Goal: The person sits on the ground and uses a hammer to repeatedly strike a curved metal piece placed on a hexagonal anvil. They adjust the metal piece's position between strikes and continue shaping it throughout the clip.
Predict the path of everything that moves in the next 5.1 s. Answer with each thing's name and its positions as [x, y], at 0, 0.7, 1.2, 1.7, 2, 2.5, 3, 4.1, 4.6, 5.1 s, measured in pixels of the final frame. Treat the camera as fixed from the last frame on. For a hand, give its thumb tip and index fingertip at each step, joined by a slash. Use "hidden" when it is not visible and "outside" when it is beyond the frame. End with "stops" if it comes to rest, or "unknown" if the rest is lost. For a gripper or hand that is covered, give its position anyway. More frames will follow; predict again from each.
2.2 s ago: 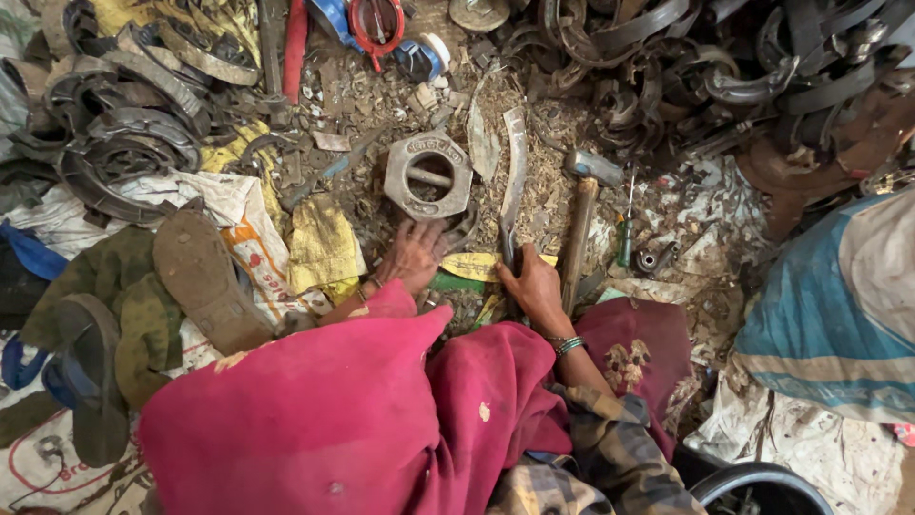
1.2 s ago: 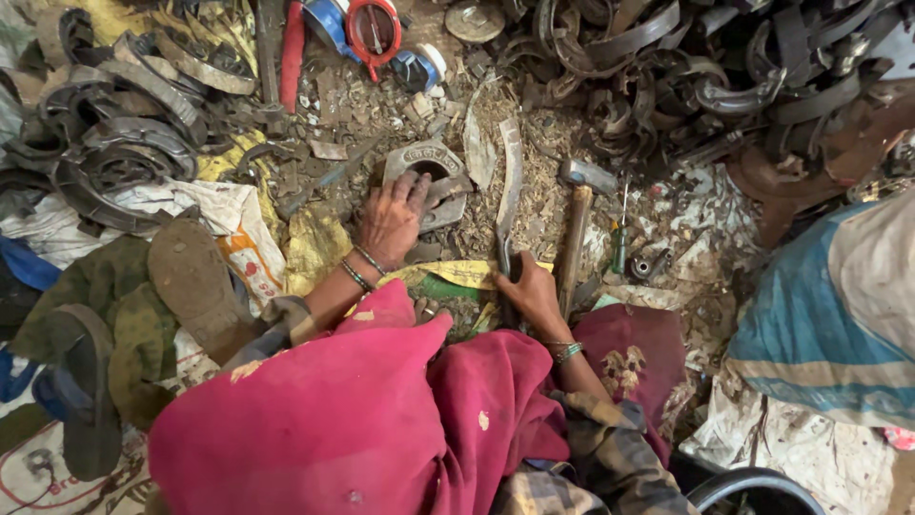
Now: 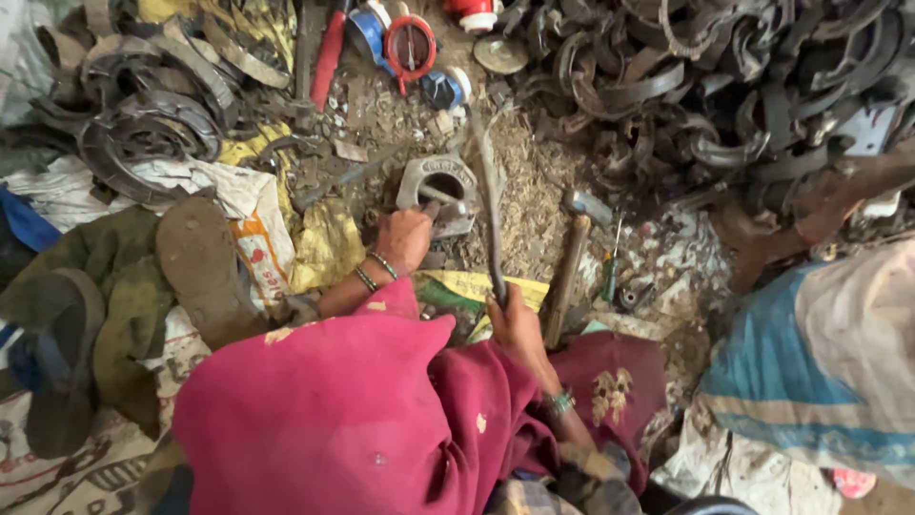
curved machete blade: [493, 207] [582, 165] [538, 166] [513, 218] [795, 294] [811, 247] [706, 160] [562, 175] [512, 213] [483, 228]
right hand: [490, 304]/[503, 297] [541, 277]/[547, 278] [530, 278]/[541, 274] [507, 287]/[526, 278] [608, 267]/[606, 262] [653, 257]/[639, 253] [592, 262]/[595, 262] [534, 277]/[547, 275] [509, 292]/[522, 275] [518, 293]/[527, 282]

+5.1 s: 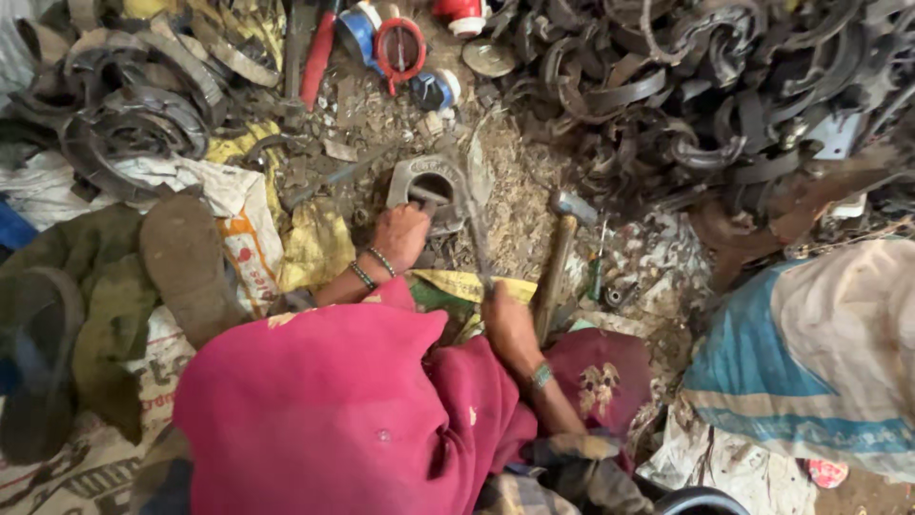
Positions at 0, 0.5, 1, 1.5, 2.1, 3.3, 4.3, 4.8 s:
curved machete blade: [475, 229] [601, 202] [704, 250] [706, 203] [777, 244] [615, 194] [502, 245] [504, 247]
curved metal brake shoe: [442, 216] [446, 216] [445, 220] [446, 215] [440, 218] [430, 214] [416, 195] [413, 217]
left hand: [419, 226]/[421, 220] [425, 223]/[424, 216] [426, 227]/[425, 221] [423, 226]/[421, 225] [427, 223]/[426, 216] [405, 224]/[408, 212] [417, 213]/[409, 185] [424, 205]/[398, 179]
right hand: [509, 293]/[517, 282] [520, 282]/[526, 281] [537, 284]/[544, 286] [544, 280]/[561, 273] [568, 277]/[584, 273] [521, 279]/[536, 274] [489, 306]/[499, 303] [489, 305]/[499, 303]

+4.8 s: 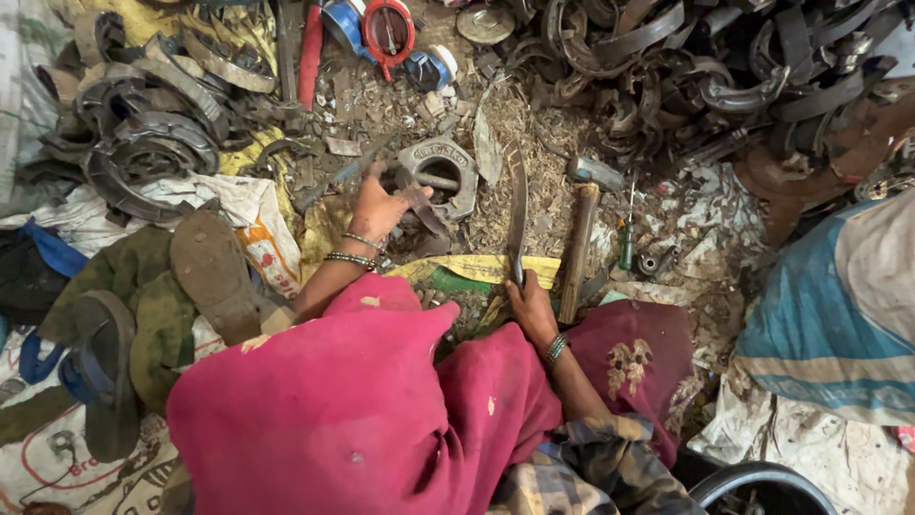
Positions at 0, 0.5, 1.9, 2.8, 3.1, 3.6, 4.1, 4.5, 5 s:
curved machete blade: [519, 222] [517, 222] [463, 230] [511, 191] [470, 221] [467, 204] [470, 206] [679, 244] [698, 236]
curved metal brake shoe: [417, 203] [420, 192] [425, 217] [429, 207] [443, 221] stops
left hand: [426, 190]/[398, 166] [399, 177]/[400, 172] [432, 225]/[403, 209] [412, 199]/[419, 214] [428, 218]/[415, 214] [425, 211]/[416, 213] stops
right hand: [509, 283]/[520, 280] [507, 283]/[519, 280] [482, 302]/[495, 278] [498, 291]/[515, 269] [486, 301]/[499, 281] [483, 283]/[495, 271] [483, 282]/[496, 276] [517, 284]/[518, 280] [528, 271]/[532, 267]

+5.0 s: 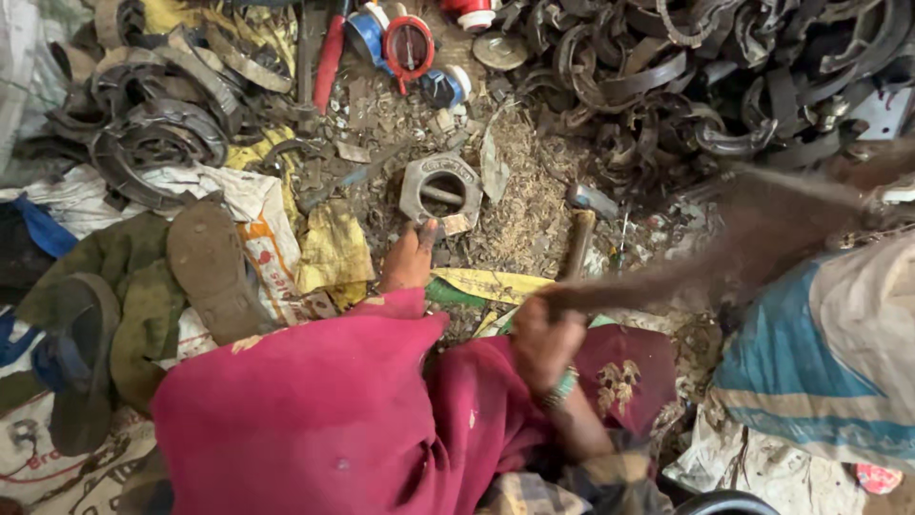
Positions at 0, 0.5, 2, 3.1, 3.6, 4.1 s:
curved machete blade: [693, 265] [767, 335] [652, 175] [522, 215] [540, 195] [480, 223]
left hand: [431, 222]/[419, 224] [432, 222]/[422, 225] [433, 223]/[420, 220] [410, 223]/[416, 229] [401, 232]/[409, 236] [402, 234]/[413, 239]
right hand: [529, 286]/[532, 283] [549, 295]/[552, 287] [555, 287]/[561, 281] [499, 301]/[513, 293] [510, 303]/[525, 294] [485, 318]/[501, 303]

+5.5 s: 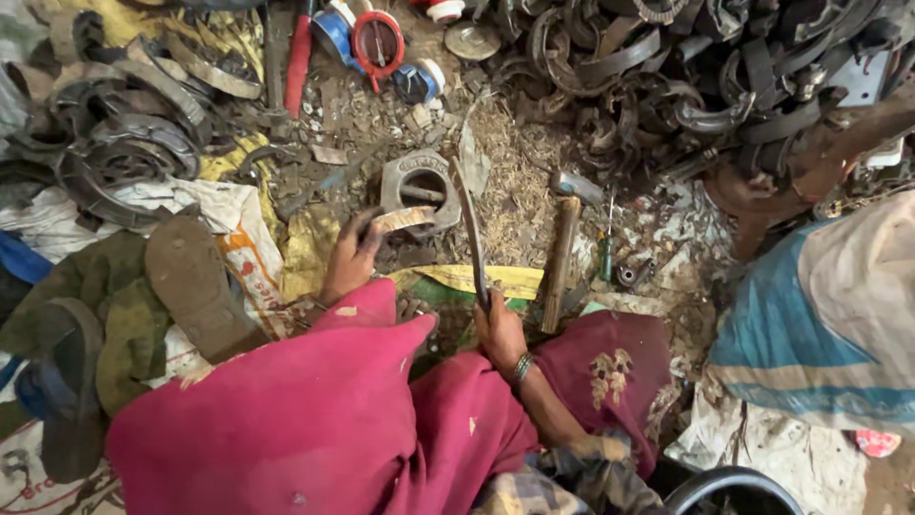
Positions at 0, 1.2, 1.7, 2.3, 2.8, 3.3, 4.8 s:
curved machete blade: [473, 236] [616, 267] [698, 227] [708, 222] [698, 159] [549, 155] [468, 215]
curved metal brake shoe: [400, 220] [431, 218] stops
left hand: [381, 230]/[379, 210] [402, 228]/[412, 208] [399, 232]/[411, 207] [407, 237]/[416, 214] [408, 233]/[415, 210] [409, 232]/[414, 214] [408, 221]/[413, 203]
right hand: [477, 308]/[489, 294] [512, 284]/[521, 282] [528, 275]/[536, 267] [537, 262]/[542, 258] [551, 260]/[557, 255] [514, 266]/[525, 265] [478, 275]/[492, 270]

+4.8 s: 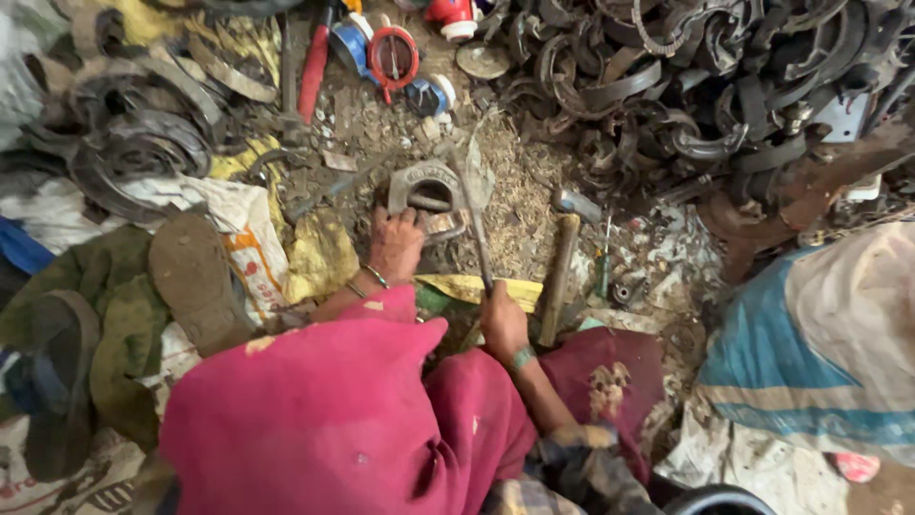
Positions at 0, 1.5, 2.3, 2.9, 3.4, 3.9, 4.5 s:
curved machete blade: [475, 229] [697, 205] [476, 229] [514, 223] [483, 221] [624, 273] [520, 223]
left hand: [416, 232]/[421, 215] [414, 240]/[420, 224] [418, 242]/[422, 227] [408, 244]/[410, 233] [421, 240]/[426, 226] [420, 240]/[421, 229] [416, 240]/[417, 227]
right hand: [482, 288]/[495, 284] [547, 262]/[555, 258] [481, 297]/[494, 293] [499, 281]/[510, 277] [498, 292]/[508, 286] [523, 294]/[529, 290] [505, 292]/[515, 290]

